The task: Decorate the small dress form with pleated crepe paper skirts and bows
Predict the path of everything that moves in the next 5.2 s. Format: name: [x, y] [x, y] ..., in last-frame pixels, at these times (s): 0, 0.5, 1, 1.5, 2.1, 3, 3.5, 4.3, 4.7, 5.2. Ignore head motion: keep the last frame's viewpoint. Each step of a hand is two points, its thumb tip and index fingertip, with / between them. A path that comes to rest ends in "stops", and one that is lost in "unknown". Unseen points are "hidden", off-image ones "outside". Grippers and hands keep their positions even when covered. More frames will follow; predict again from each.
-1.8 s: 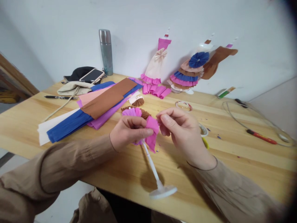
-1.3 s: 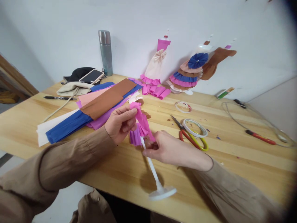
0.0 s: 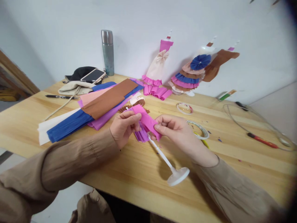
pink crepe paper strip: [147, 121] [147, 122] [149, 120] [149, 122] [147, 128] [148, 120] [150, 121] [156, 128] stops
left hand: [145, 115]/[140, 121] [144, 114]/[141, 117] [143, 113]/[141, 115] [144, 114]/[141, 116] [144, 115]/[141, 120] [150, 125]/[151, 122] [154, 127]/[154, 124] [155, 134]/[159, 134] [159, 134]/[158, 135] [158, 132]/[155, 134]
right hand: [152, 125]/[156, 131] [151, 126]/[157, 131] [154, 119]/[157, 126] [152, 125]/[156, 130] [149, 133]/[152, 136] [162, 118]/[157, 113] [159, 122]/[159, 148] [155, 124]/[156, 127] [157, 123]/[157, 114] [155, 123]/[154, 114]

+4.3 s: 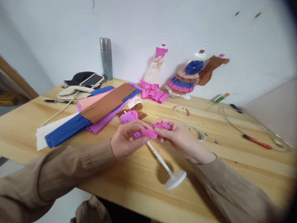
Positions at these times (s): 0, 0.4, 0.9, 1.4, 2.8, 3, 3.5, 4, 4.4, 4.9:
pink crepe paper strip: [152, 131] [153, 131] [151, 132] [149, 132] [151, 141] [151, 139] [144, 128] [144, 129] [143, 124] [145, 126]
left hand: [151, 138]/[155, 138] [155, 138]/[154, 138] [154, 136]/[152, 137] [151, 138]/[151, 124] [157, 144]/[148, 143] [156, 141]/[145, 140] [150, 128]/[143, 133] [146, 126]/[139, 133] [142, 118]/[135, 126] [145, 124]/[142, 132]
right hand: [151, 128]/[152, 131] [153, 126]/[153, 118] [151, 127]/[151, 118] [151, 129]/[149, 121] [151, 130]/[150, 126] [157, 123]/[153, 119] [144, 139]/[151, 140] [146, 137]/[153, 140] [155, 125]/[155, 126] [147, 133]/[149, 136]

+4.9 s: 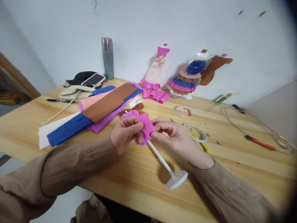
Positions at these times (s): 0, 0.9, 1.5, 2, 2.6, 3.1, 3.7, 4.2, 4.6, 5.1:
pink crepe paper strip: [147, 126] [146, 130] [155, 134] [165, 150] [171, 143] [173, 142] [176, 136] [167, 134] [166, 142] [165, 148]
left hand: [147, 123]/[144, 132] [148, 126]/[144, 119] [156, 139]/[151, 131] [160, 182]/[153, 180] [165, 187]/[155, 187] [164, 184]/[156, 185] [162, 160]/[155, 163] [157, 147]/[155, 153] [162, 153]/[161, 166] [163, 176]/[162, 184]
right hand: [149, 133]/[151, 136] [146, 141]/[151, 144] [158, 122]/[159, 127] [177, 106]/[178, 117] [185, 105]/[189, 108] [188, 102]/[192, 106] [189, 102]/[191, 104] [184, 105]/[184, 105] stops

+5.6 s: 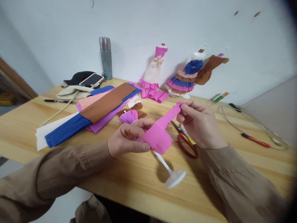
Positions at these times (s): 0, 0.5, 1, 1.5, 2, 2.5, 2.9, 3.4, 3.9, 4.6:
pink crepe paper strip: [160, 131] [144, 118] [148, 131] [149, 128] [146, 128] [150, 128] [164, 108] [157, 115] [154, 117] [161, 117]
left hand: [153, 149]/[159, 147] [139, 114]/[141, 117] [145, 125]/[152, 122] [144, 124]/[147, 124] [142, 121]/[142, 119] [152, 129]/[154, 120] [167, 104]/[171, 100] [159, 104]/[155, 103] [156, 108]/[160, 108] [162, 119]/[154, 123]
right hand: [178, 106]/[180, 106] [165, 116]/[166, 115] [150, 133]/[147, 114] [153, 130]/[156, 132] [149, 142]/[161, 148] [150, 124]/[149, 125] [165, 101]/[167, 106] [156, 112]/[158, 114] [157, 106]/[158, 106] [167, 101]/[170, 103]

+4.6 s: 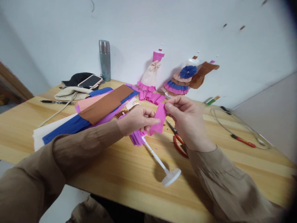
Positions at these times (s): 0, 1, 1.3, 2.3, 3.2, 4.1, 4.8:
left hand: [160, 121]/[152, 125] [155, 121]/[155, 122] [155, 122]/[154, 121] [156, 108]/[160, 114] [157, 96]/[160, 114] [158, 120]/[152, 122] [155, 120]/[151, 124]
right hand: [164, 105]/[167, 106] [173, 100]/[176, 100] [173, 99]/[178, 100] [164, 108]/[158, 113] [160, 111]/[163, 113] [164, 108]/[168, 111] [167, 105]/[171, 109]

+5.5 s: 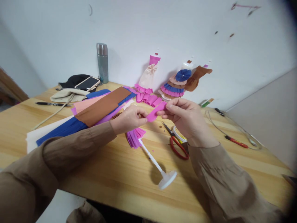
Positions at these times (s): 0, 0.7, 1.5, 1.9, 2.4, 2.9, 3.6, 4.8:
pink crepe paper strip: [156, 111] [148, 111] [146, 113] [145, 112] [146, 118] [148, 121] [149, 121] [149, 119]
left hand: [148, 120]/[148, 124] [149, 95]/[146, 113] [148, 106]/[142, 114] [145, 104]/[142, 113] [150, 115]/[144, 123] [151, 109]/[145, 123] [156, 108]/[145, 123] [151, 122]/[149, 124]
right hand: [163, 105]/[168, 108] [153, 123]/[149, 124] [151, 130]/[148, 130] [151, 129]/[146, 129] [149, 122]/[149, 127] [151, 120]/[152, 124] [151, 118]/[154, 123] [145, 124]/[145, 116]

